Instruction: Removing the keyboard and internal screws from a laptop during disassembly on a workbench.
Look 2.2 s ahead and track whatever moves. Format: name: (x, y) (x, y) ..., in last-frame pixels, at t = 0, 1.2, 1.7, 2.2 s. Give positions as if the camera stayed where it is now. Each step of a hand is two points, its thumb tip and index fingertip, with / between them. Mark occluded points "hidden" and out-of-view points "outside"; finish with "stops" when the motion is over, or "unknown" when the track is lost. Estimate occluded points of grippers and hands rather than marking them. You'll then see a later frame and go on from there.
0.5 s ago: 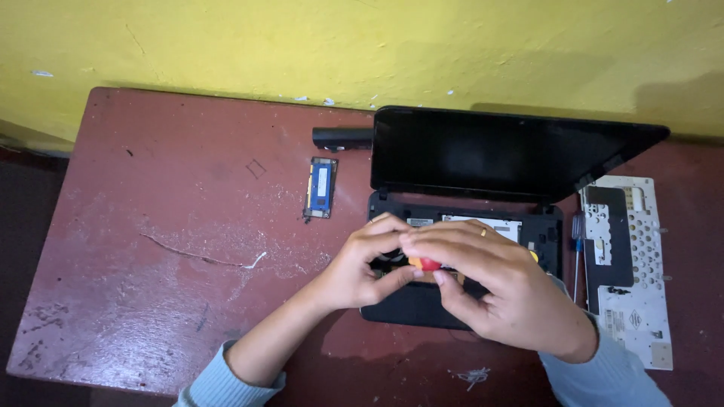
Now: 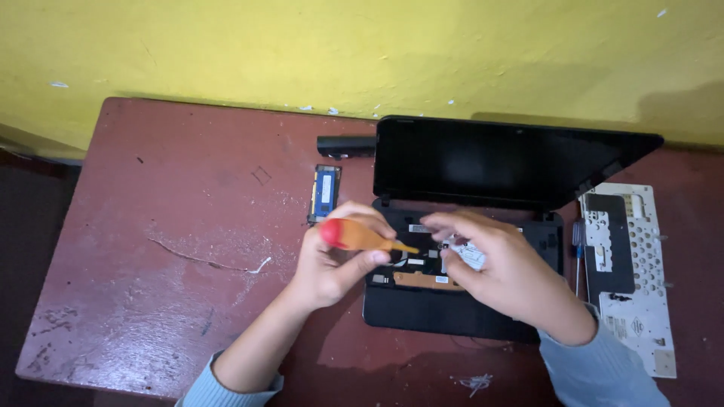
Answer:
orange screwdriver with red cap: (362, 237) (353, 260) (367, 284) (382, 309)
left hand: (388, 255)/(388, 243) (359, 268)/(364, 256) unknown
right hand: (445, 251)/(423, 225) (666, 303)/(657, 293) (642, 303)/(646, 289) (663, 308)/(665, 298)

